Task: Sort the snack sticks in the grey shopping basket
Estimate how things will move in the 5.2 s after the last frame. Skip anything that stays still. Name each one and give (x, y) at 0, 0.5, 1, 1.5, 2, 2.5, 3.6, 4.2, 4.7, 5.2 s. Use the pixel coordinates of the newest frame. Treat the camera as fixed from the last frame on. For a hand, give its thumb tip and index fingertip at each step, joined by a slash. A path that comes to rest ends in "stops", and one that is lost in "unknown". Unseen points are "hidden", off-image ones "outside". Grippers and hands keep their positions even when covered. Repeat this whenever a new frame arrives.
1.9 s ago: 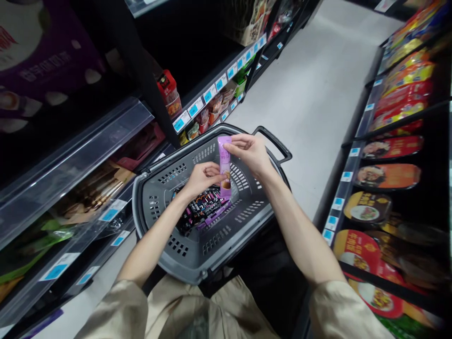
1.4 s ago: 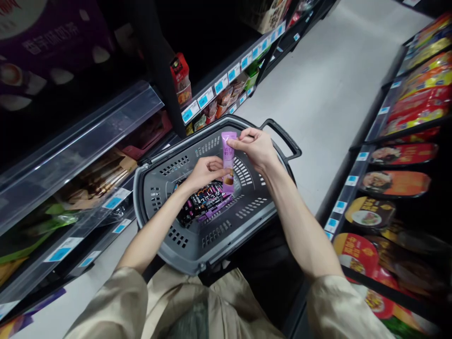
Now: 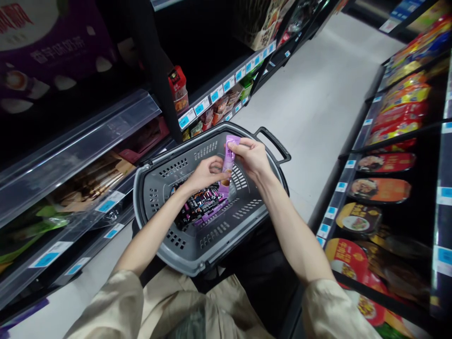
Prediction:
purple snack stick packet: (229, 162) (231, 154) (232, 150) (232, 147) (231, 148) (230, 148) (228, 152) (222, 136) (201, 159) (207, 159)
left hand: (234, 176)/(226, 168) (230, 172)/(227, 169) (230, 169)/(227, 166) (230, 168)/(227, 165) (228, 167)/(227, 166) (228, 174)/(225, 163) (226, 162)/(231, 156) (202, 143)/(196, 142) (189, 139)/(188, 137) (200, 142)/(197, 139)
right hand: (226, 144)/(231, 143) (233, 136)/(232, 138) (240, 131)/(235, 134) (236, 134)/(231, 136) (235, 135)/(231, 139) (234, 135)/(233, 141) (229, 144)/(238, 141) (242, 133)/(241, 136) (211, 174)/(212, 174) (210, 166)/(211, 171)

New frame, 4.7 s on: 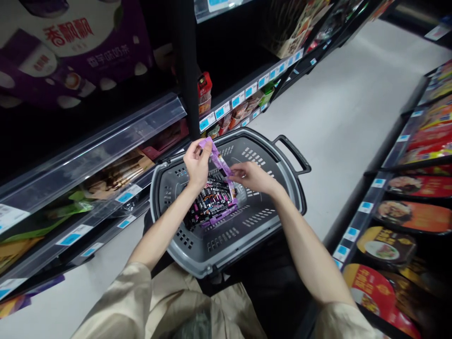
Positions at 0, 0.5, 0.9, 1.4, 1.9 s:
purple snack stick packet: (220, 162) (225, 163) (227, 165) (237, 169) (230, 148)
left hand: (211, 142)/(209, 140) (221, 146)/(217, 142) (230, 152)/(233, 154) (243, 171)/(238, 165) (225, 151)/(219, 148)
right hand: (228, 178)/(229, 178) (228, 170)/(228, 175) (229, 165)/(227, 168) (239, 152)/(238, 153) (241, 151)/(241, 152)

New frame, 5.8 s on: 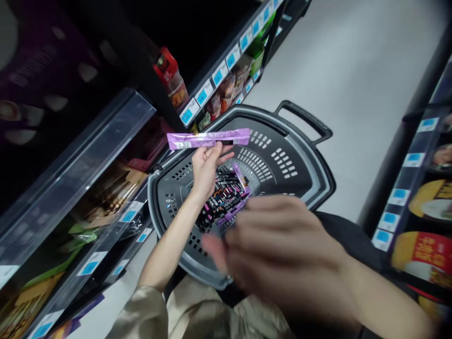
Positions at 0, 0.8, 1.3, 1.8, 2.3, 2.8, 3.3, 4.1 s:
left hand: (221, 139)/(219, 145) (208, 137)/(209, 141) (206, 135)/(208, 139) (205, 135)/(208, 141) (205, 136)/(202, 140) (212, 138)/(202, 139) (218, 141)/(205, 141) (210, 141)/(203, 130)
right hand: (207, 240)/(208, 251) (241, 122)/(242, 135) (237, 126)/(240, 128) (235, 129)/(245, 135) (228, 132)/(241, 137) (224, 144)/(233, 136) (229, 141)/(233, 139) (236, 134)/(238, 110)

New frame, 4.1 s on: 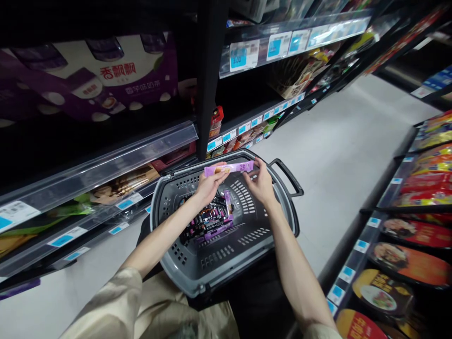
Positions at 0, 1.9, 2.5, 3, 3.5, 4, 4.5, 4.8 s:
purple snack stick packet: (229, 169) (265, 181) (248, 192) (249, 192) (255, 184) (252, 189) (253, 191) (254, 192)
purple snack stick packet: (229, 202) (231, 206) (230, 185) (230, 183) (237, 180) (237, 184) (232, 180) (235, 181)
left hand: (225, 172)/(223, 162) (228, 217)/(225, 212) (224, 163)/(224, 158) (236, 185)/(227, 178) (239, 196)/(232, 192) (243, 192)/(237, 190) (239, 183)/(231, 188) (239, 184)/(232, 183)
right hand: (244, 174)/(252, 159) (266, 158)/(256, 166) (229, 184)/(234, 183) (233, 179)/(234, 179) (241, 171)/(243, 173) (233, 178)/(240, 177) (233, 183)/(237, 178) (234, 184)/(242, 179)

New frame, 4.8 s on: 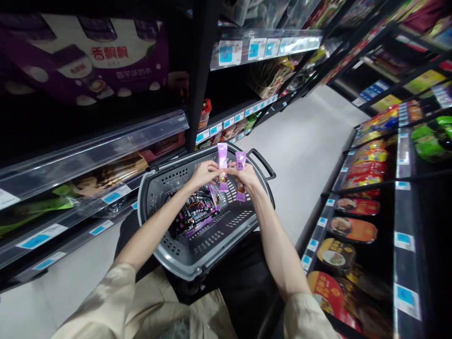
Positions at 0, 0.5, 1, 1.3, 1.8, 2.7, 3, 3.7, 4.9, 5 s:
purple snack stick packet: (241, 176) (238, 176) (238, 176) (239, 176) (237, 176) (226, 165) stops
purple snack stick packet: (223, 168) (221, 169) (219, 168) (219, 167) (219, 170) (212, 165) (214, 167) (215, 167) stops
left hand: (228, 170)/(221, 170) (226, 168)/(218, 168) (227, 174)/(218, 169) (226, 174)/(217, 169) (224, 176)/(221, 172) (227, 173)/(221, 170) (219, 165)/(221, 166) (223, 166)/(221, 165) stops
right hand: (223, 170)/(229, 166) (223, 172)/(225, 167) (221, 171)/(224, 167) (221, 172)/(224, 167) (230, 156)/(231, 163) (222, 170)/(224, 167) stops

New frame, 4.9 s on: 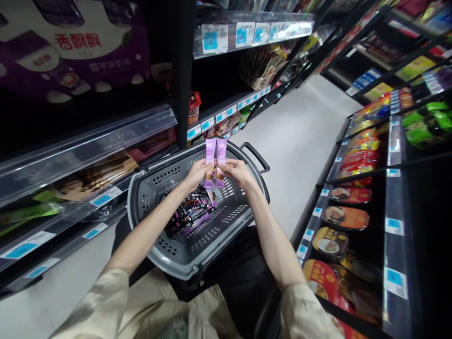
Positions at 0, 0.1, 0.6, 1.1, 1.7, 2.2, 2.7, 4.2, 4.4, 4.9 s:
purple snack stick packet: (221, 163) (222, 163) (221, 165) (220, 163) (223, 162) (223, 160) (220, 163) (215, 167) stops
left hand: (217, 162)/(217, 161) (218, 162)/(218, 161) (217, 163)/(218, 162) (216, 161)/(216, 162) (210, 158)/(211, 155) (214, 161)/(213, 153) (213, 158)/(216, 156) (196, 159)/(198, 157) (201, 162)/(200, 158) (203, 161)/(204, 158)
right hand: (215, 165)/(218, 165) (216, 164)/(219, 165) (214, 165)/(219, 167) (214, 165)/(218, 165) (215, 158)/(215, 161) (216, 158)/(217, 160) (214, 162)/(215, 161) (210, 161)/(214, 163) (209, 160)/(211, 163) (205, 162)/(210, 163)

